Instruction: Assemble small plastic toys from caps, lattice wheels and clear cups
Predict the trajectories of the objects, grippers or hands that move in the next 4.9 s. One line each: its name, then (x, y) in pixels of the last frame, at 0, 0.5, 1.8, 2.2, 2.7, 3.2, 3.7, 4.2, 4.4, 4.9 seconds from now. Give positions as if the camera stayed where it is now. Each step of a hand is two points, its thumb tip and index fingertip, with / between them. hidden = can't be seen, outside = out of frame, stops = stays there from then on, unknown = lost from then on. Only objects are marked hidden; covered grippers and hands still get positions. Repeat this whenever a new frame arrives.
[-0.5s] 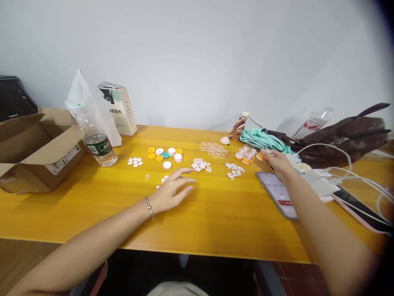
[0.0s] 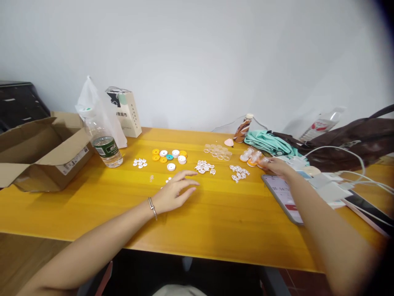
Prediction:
small white wheel: hidden (164, 153) (191, 196) stops
left hand: (193, 189)/(201, 185) (159, 158)/(163, 154) (187, 183)/(186, 182) (148, 173)/(149, 174) (151, 175)/(152, 176) (163, 173)/(163, 173) (192, 192)/(193, 194) (192, 192)/(193, 194) (187, 184)/(188, 186) (161, 163)/(162, 167)
right hand: (258, 161)/(263, 163) (249, 151)/(253, 145) (202, 183)/(201, 184) (202, 183)/(201, 184) (202, 183)/(201, 184) (199, 186)/(200, 185) (192, 198)/(192, 193) stops

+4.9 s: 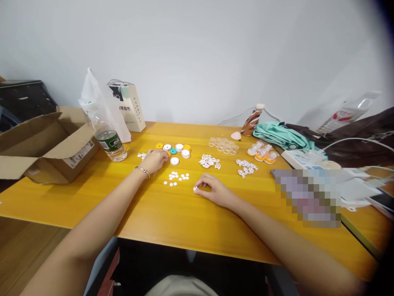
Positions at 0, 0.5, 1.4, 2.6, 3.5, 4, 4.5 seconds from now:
orange round cap: (168, 153) (168, 153) hidden (196, 187) (196, 185) (194, 187) (195, 190)
left hand: (164, 158)/(166, 161) (166, 158)/(167, 163) (172, 160)/(174, 163) (197, 182)/(198, 184) (197, 179)/(198, 181) stops
right hand: (195, 191)/(196, 189) (196, 191)/(196, 189) (196, 190)/(196, 189) (198, 192)/(198, 179) stops

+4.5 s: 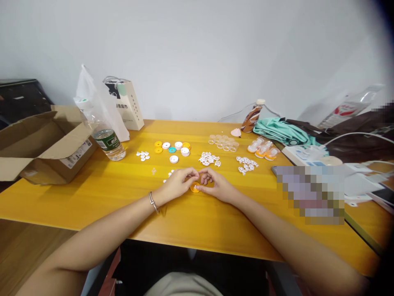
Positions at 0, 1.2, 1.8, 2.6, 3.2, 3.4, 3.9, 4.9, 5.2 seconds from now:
left hand: (197, 177)/(199, 179) (195, 182)/(198, 185) (195, 180)/(198, 183) (195, 184)/(198, 185) (192, 185)/(197, 185) (191, 187)/(198, 185) (190, 185)/(199, 181) (192, 187)/(199, 185) (185, 186)/(198, 185)
right hand: (197, 187)/(198, 176) (196, 189)/(196, 185) (195, 189)/(196, 184) (195, 189)/(196, 185) (197, 187)/(195, 182) (198, 186)/(195, 177) (200, 185)/(197, 182) (200, 185)/(196, 183) (200, 186)/(197, 187)

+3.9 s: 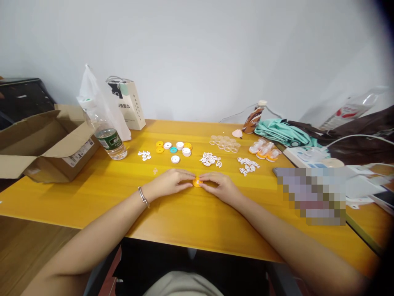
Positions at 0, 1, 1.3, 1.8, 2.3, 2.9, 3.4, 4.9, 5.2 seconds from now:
tiny white gear: hidden hidden hidden hidden hidden hidden (183, 174) hidden (195, 182)
left hand: (192, 185)/(201, 181) (193, 186)/(201, 185) (187, 186)/(199, 185) (178, 171)/(181, 170) (179, 174)/(179, 173) (182, 174)/(183, 175) (184, 175)/(184, 174) (195, 184)/(194, 183) (193, 186)/(194, 186)

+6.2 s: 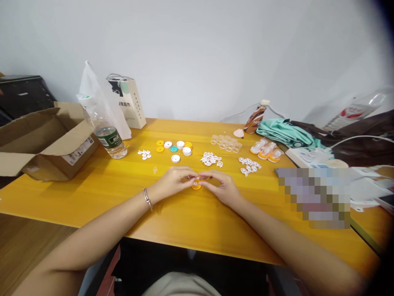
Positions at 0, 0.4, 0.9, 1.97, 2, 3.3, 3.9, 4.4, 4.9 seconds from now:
left hand: (196, 180)/(199, 179) (198, 185)/(198, 175) (197, 188)/(196, 180) (195, 187)/(201, 181) (195, 187)/(201, 181) (202, 187)/(198, 178) (202, 183)/(200, 180) (200, 183)/(201, 184) (198, 184)/(199, 183)
right hand: (201, 181)/(199, 177) (205, 179)/(199, 179) (202, 186)/(198, 186) (204, 185)/(199, 185) (205, 184)/(199, 184) (202, 177)/(203, 174) stops

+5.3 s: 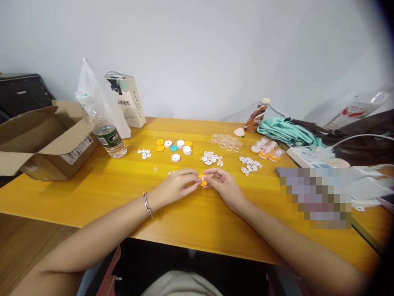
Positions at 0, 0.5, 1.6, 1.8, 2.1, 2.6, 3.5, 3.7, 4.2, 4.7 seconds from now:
left hand: (199, 184)/(203, 183) (198, 178)/(200, 176) (198, 181)/(198, 179) (199, 182)/(200, 179) (199, 183)/(201, 182) (198, 186)/(204, 182) (201, 181)/(197, 178) (201, 180)/(198, 177) (199, 180)/(201, 180) (200, 181)/(202, 180)

